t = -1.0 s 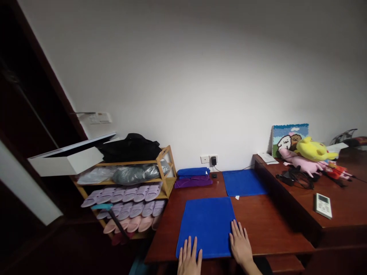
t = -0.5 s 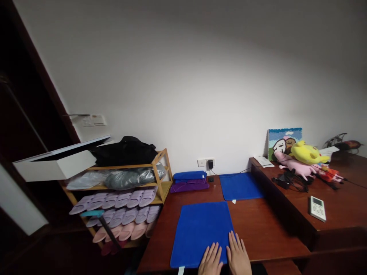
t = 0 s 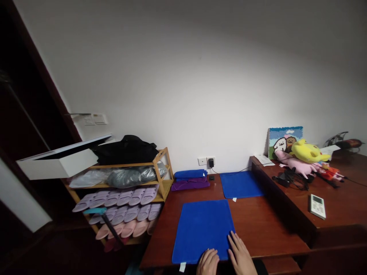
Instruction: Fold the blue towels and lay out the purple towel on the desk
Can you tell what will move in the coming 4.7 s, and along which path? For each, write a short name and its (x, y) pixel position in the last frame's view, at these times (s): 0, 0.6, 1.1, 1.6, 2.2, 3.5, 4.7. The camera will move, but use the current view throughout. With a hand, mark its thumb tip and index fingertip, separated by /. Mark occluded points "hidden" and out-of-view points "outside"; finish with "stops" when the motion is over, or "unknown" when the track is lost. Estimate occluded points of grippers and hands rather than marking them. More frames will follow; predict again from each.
left hand: (214, 259)/(220, 256) (212, 261)/(217, 257) (215, 252)/(222, 247) (217, 240)/(219, 231) (198, 211)/(196, 204) (196, 208)/(194, 202) (179, 226)/(180, 227)
right hand: (229, 250)/(228, 235) (236, 258)/(231, 245) (226, 226)/(227, 215) (220, 209)/(223, 202) stops

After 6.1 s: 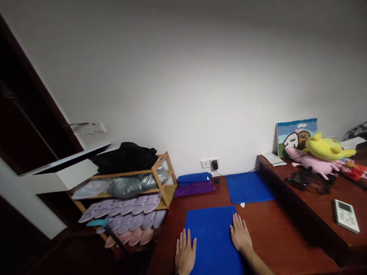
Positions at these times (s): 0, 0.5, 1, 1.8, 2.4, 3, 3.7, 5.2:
left hand: (193, 241)/(188, 230) (229, 228)/(228, 218) (198, 233)/(193, 222) (229, 240)/(228, 228) (204, 260)/(200, 243) (180, 269)/(175, 254) (215, 247)/(212, 232) (198, 223)/(200, 218)
right hand: (231, 225)/(234, 216) (232, 227)/(234, 217) (230, 225)/(233, 215) (231, 237)/(233, 225) (232, 247)/(233, 232) (234, 257)/(235, 241) (233, 257)/(234, 241) (231, 232)/(233, 220)

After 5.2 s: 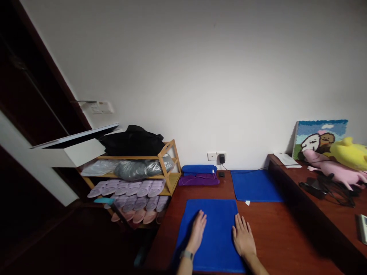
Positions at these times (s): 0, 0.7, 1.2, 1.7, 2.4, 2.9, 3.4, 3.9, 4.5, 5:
left hand: (201, 214)/(202, 209) (231, 222)/(232, 212) (195, 217)/(191, 208) (194, 218)/(191, 208) (227, 210)/(226, 201) (196, 204)/(194, 197) (234, 212)/(233, 200) (196, 210)/(194, 200) (223, 217)/(223, 206) (200, 226)/(198, 212)
right hand: (233, 227)/(236, 216) (233, 228)/(235, 217) (233, 228)/(235, 216) (229, 207)/(231, 199) (230, 209)/(231, 201) (230, 207)/(232, 199) (231, 212)/(230, 201) (230, 208)/(232, 200) stops

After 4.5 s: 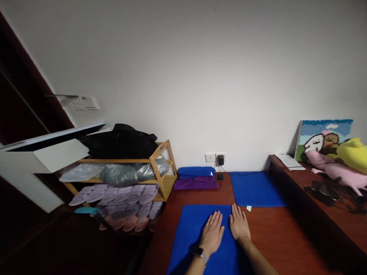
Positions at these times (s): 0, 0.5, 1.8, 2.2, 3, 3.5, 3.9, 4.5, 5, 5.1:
left hand: (223, 226)/(223, 213) (198, 236)/(195, 221) (208, 230)/(205, 216) (189, 232)/(186, 219) (234, 243)/(233, 227) (188, 248)/(186, 231) (190, 249)/(187, 232) (236, 260)/(235, 239) (185, 265)/(180, 246) (184, 267)/(179, 247)
right hand: (231, 216)/(233, 206) (231, 214)/(233, 205) (233, 230)/(234, 218) (234, 233)/(236, 220) (233, 245)/(234, 229) (232, 242)/(234, 228) (234, 257)/(238, 239) stops

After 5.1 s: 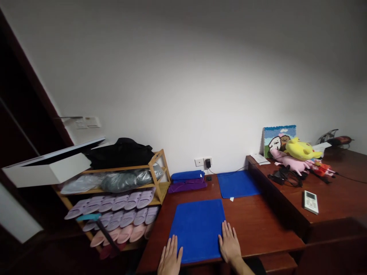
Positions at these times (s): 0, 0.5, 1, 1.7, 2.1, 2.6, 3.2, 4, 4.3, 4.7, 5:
blue towel: (198, 229) (199, 228) (197, 228) (197, 229) (198, 228) (198, 227) (199, 229) (198, 224) (198, 221) (198, 222) (197, 225)
left hand: (180, 249)/(176, 236) (181, 249)/(176, 236) (227, 240)/(227, 226) (187, 249)/(184, 235) (184, 250)/(183, 237) (219, 224)/(220, 215) (187, 229)/(184, 220) (186, 230)/(183, 219) (198, 221)/(198, 211) (207, 216)/(205, 207) (185, 219)/(183, 210)
right hand: (219, 234)/(222, 223) (221, 246)/(223, 233) (220, 250)/(221, 234) (219, 240)/(223, 228) (217, 229)/(221, 219) (218, 233)/(218, 223) (218, 228)/(221, 219) (216, 215)/(219, 207) stops

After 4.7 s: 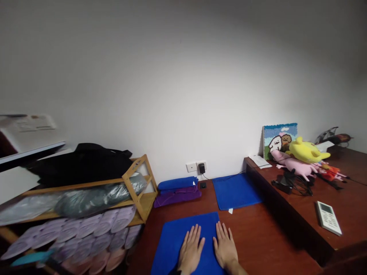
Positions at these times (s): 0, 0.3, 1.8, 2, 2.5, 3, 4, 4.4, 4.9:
blue towel: (190, 249) (190, 253) (192, 256) (189, 254) (193, 255) (192, 259) (191, 263) (189, 264) (188, 263)
left hand: (202, 240)/(200, 226) (174, 246)/(171, 233) (166, 244)/(165, 231) (207, 230)/(207, 219) (178, 230)/(176, 220) (174, 248)/(174, 232) outside/(176, 260) outside outside/(205, 252)
right hand: (214, 237)/(215, 224) (213, 239)/(216, 225) (212, 225)/(215, 214) (213, 226)/(214, 215) (212, 226)/(214, 215) (213, 227)/(215, 215) (215, 272)/(218, 251) stops

